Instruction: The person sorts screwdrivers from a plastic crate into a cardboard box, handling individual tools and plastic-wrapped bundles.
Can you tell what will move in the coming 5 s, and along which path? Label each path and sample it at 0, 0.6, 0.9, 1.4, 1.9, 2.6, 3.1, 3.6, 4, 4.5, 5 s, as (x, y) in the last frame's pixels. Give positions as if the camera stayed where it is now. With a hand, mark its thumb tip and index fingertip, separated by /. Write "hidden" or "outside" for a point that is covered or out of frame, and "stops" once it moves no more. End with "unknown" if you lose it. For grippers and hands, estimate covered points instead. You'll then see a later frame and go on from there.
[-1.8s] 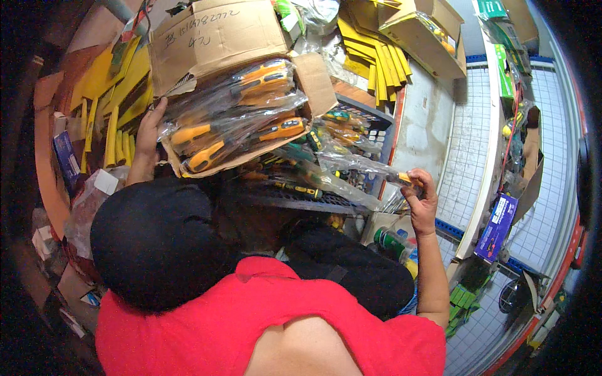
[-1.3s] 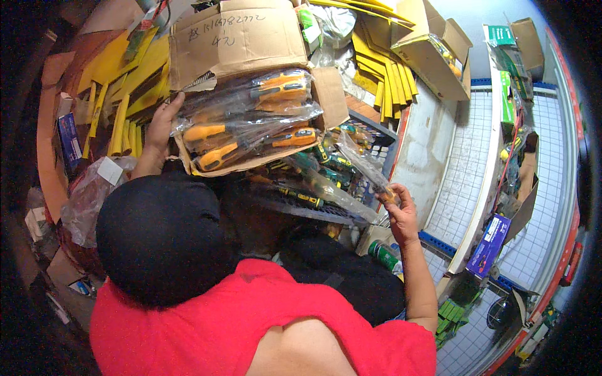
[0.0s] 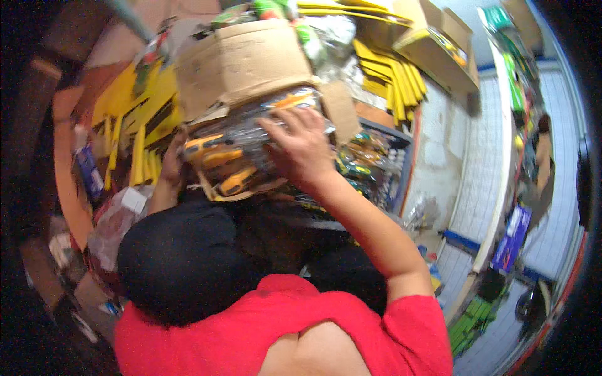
open cardboard box: (252, 118) (241, 117) (245, 118) (240, 119) (242, 120) (239, 122) (246, 120) (246, 116) (244, 119) (244, 118) (239, 112)
wrapped orange-handled screwdriver: hidden hidden hidden hidden hidden (349, 150) (381, 159) (320, 132) (226, 139) (243, 136) (213, 132)
left hand: (173, 135)/(191, 129) (187, 138)/(190, 129) (189, 137)/(189, 130) (184, 139)/(187, 135) (185, 139)/(187, 134) (186, 140)/(188, 139) (196, 139)/(195, 128) (191, 122)/(200, 117) (176, 124)/(202, 124) (175, 125)/(191, 119) (174, 128)/(187, 124)
right hand: (267, 140)/(258, 126) (338, 138)/(335, 130) (362, 152)/(367, 150) (354, 161)/(360, 148) (352, 161)/(355, 152) (360, 165)/(367, 151) (391, 181)/(395, 177) (314, 153)/(279, 152) (270, 163)/(266, 150) (268, 123)/(255, 113) (318, 136)/(314, 123)

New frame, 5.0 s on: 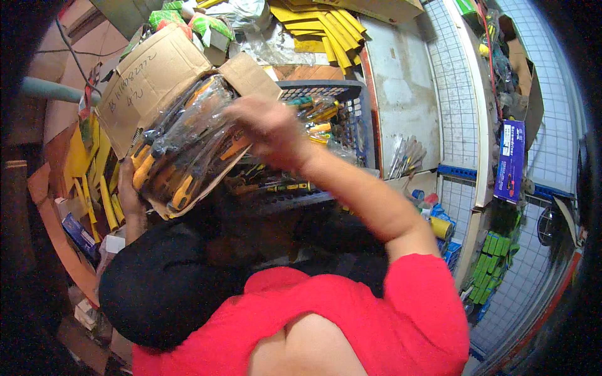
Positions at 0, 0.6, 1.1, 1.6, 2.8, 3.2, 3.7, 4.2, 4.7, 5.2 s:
open cardboard box: (179, 122) (179, 124) (179, 122) (179, 121) (180, 127) (177, 131) (185, 132) stops
wrapped orange-handled screwdriver: (162, 150) (173, 166) (175, 163) (181, 161) (172, 170) (170, 170) (177, 166) (179, 165) stops
wrapped orange-handled screwdriver: hidden (316, 133) (390, 106) (175, 134) (170, 142) (166, 145) (172, 143) (174, 143) stops
wrapped orange-handled screwdriver: hidden hidden hidden hidden hidden hidden (293, 172) (297, 170) (312, 180) (365, 167)
wrapped green screwdriver: (315, 168) (315, 168) (315, 168) (315, 168) (315, 168) (298, 167) (324, 130) (327, 142) stops
left hand: (125, 161)/(138, 152) (111, 170)/(129, 155) (127, 160)/(141, 151) (124, 159)/(139, 147) (126, 167)/(132, 156) (125, 168)/(133, 157) (129, 162)/(135, 152) stops
right hand: (246, 119)/(235, 107) (317, 139)/(323, 129) (406, 104)/(409, 90) (174, 153)/(141, 134) (329, 131)/(326, 125) (311, 174)/(316, 161) (332, 136)/(331, 128) (301, 169)/(304, 161) (297, 182)/(302, 184) (381, 193)/(363, 180)

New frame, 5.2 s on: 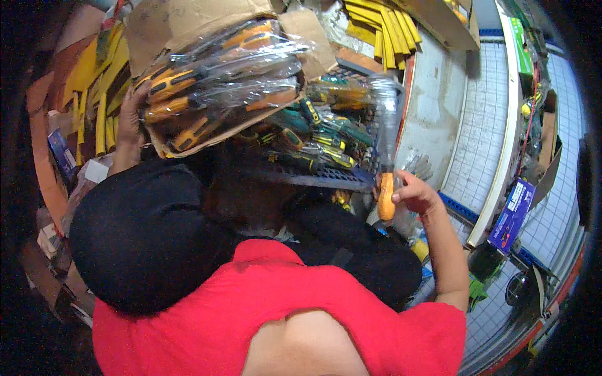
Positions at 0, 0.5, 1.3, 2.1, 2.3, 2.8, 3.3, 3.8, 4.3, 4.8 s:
open cardboard box: (218, 66) (216, 55) (220, 61) (215, 62) (214, 63) (207, 65) (207, 64) (207, 63) (206, 62) (211, 66)
wrapped orange-handled screwdriver: (202, 73) (224, 68) (212, 71) (194, 72) (190, 74) (180, 74) (178, 77) (178, 77) (178, 77) (183, 80)
wrapped orange-handled screwdriver: (387, 169) (220, 99) (208, 117) (196, 111) (191, 113) (183, 116) (180, 117) (180, 116) (180, 115) (188, 118)
green and cream screwdriver: (290, 137) (290, 137) (290, 137) (290, 137) (288, 133) (295, 133) (332, 110) (349, 98) stops
empty clear plastic sleeve: hidden (222, 182) (251, 161) stops
left hand: (147, 83)/(154, 75) (150, 76)/(161, 71) (147, 78)/(158, 72) (142, 81)/(153, 75) (137, 82)/(149, 75) stops
right hand: (393, 200)/(377, 180) (216, 133)/(213, 124) (293, 105)/(288, 96) (333, 110)/(333, 102) (287, 143)/(296, 132) (300, 136)/(309, 135) (340, 116)/(345, 101) (298, 152)/(297, 148) (250, 135)/(248, 128) (278, 144)/(271, 133)

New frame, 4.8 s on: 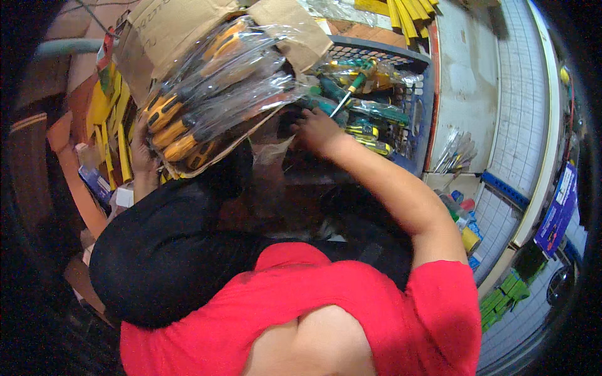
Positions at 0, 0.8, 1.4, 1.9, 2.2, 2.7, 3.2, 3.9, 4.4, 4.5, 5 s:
open cardboard box: (214, 75) (213, 71) (216, 73) (211, 66) (201, 68) (204, 75) (204, 75) (201, 78) (205, 79) stops
wrapped orange-handled screwdriver: (299, 130) (199, 112) (234, 147) (204, 133) (206, 131) (206, 136) (204, 140) hidden hidden hidden hidden
wrapped orange-handled screwdriver: hidden hidden hidden hidden hidden hidden hidden hidden (359, 89) (356, 87) (376, 86)
green and cream screwdriver: (355, 86) (355, 86) (355, 86) (355, 86) (355, 86) (349, 103) (360, 154) stops
wrapped yellow screwdriver: (377, 75) (377, 75) (377, 75) (377, 75) (377, 75) (377, 75) (360, 84) (359, 120) stops
left hand: (143, 116)/(157, 105) (142, 106)/(162, 95) (151, 110)/(162, 98) (147, 112)/(161, 100) (137, 118)/(156, 105) (137, 121)/(152, 109) (137, 121)/(151, 110) (134, 125)/(147, 113) (138, 120)/(154, 110) stops
right hand: (304, 140)/(296, 129) (202, 126)/(168, 110) (246, 164)/(214, 157) (204, 153)/(194, 142) (268, 115)/(246, 103) (353, 105)/(353, 97) (373, 97)/(375, 88) (379, 90)/(381, 88) (377, 87)/(382, 87) (371, 88)/(380, 83) (377, 101)/(380, 89)

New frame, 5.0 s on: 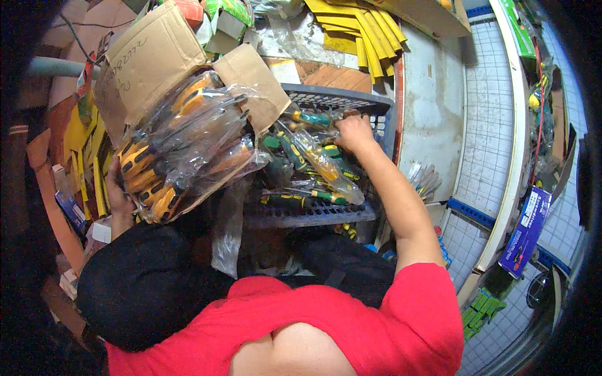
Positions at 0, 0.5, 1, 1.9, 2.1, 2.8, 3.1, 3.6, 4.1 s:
open cardboard box: (179, 120) (188, 114) (183, 107) (172, 115) (166, 115) (152, 109) (153, 111) (169, 119) (176, 117)
wrapped orange-handled screwdriver: (339, 127) (407, 161) (201, 158) hidden hidden hidden hidden hidden hidden
wrapped teal screwdriver: (277, 164) (277, 164) (277, 164) (277, 164) (277, 164) (272, 149) (319, 140) (321, 169) (321, 169)
left hand: (113, 160)/(126, 150) (121, 152)/(134, 141) (121, 146)/(134, 134) (107, 152)/(124, 142) (102, 157)/(118, 143) (97, 152)/(109, 140) (99, 149)/(110, 138) (106, 152)/(118, 141) (111, 149)/(125, 138)
right hand: (339, 142)/(343, 130) (413, 183)/(412, 183) (185, 179)/(181, 168) (281, 149)/(282, 121) (294, 148)/(291, 122) (250, 149)/(254, 133) (315, 156)/(312, 144) (338, 147)/(330, 148) (336, 149)/(338, 134)

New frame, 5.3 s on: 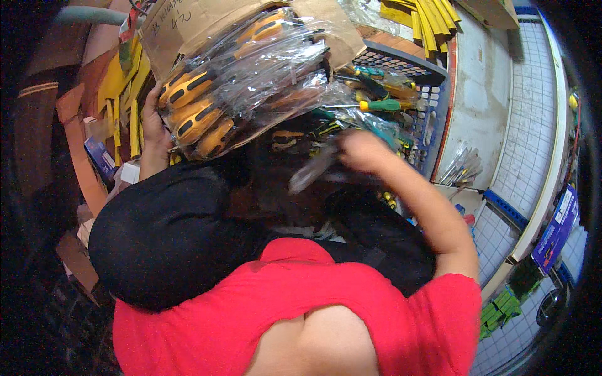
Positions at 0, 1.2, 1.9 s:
wrapped orange-handled screwdriver: (325, 160) (393, 100) (237, 89)
right hand: (349, 161)/(346, 154) (397, 105)/(353, 73) (251, 96)/(215, 71)

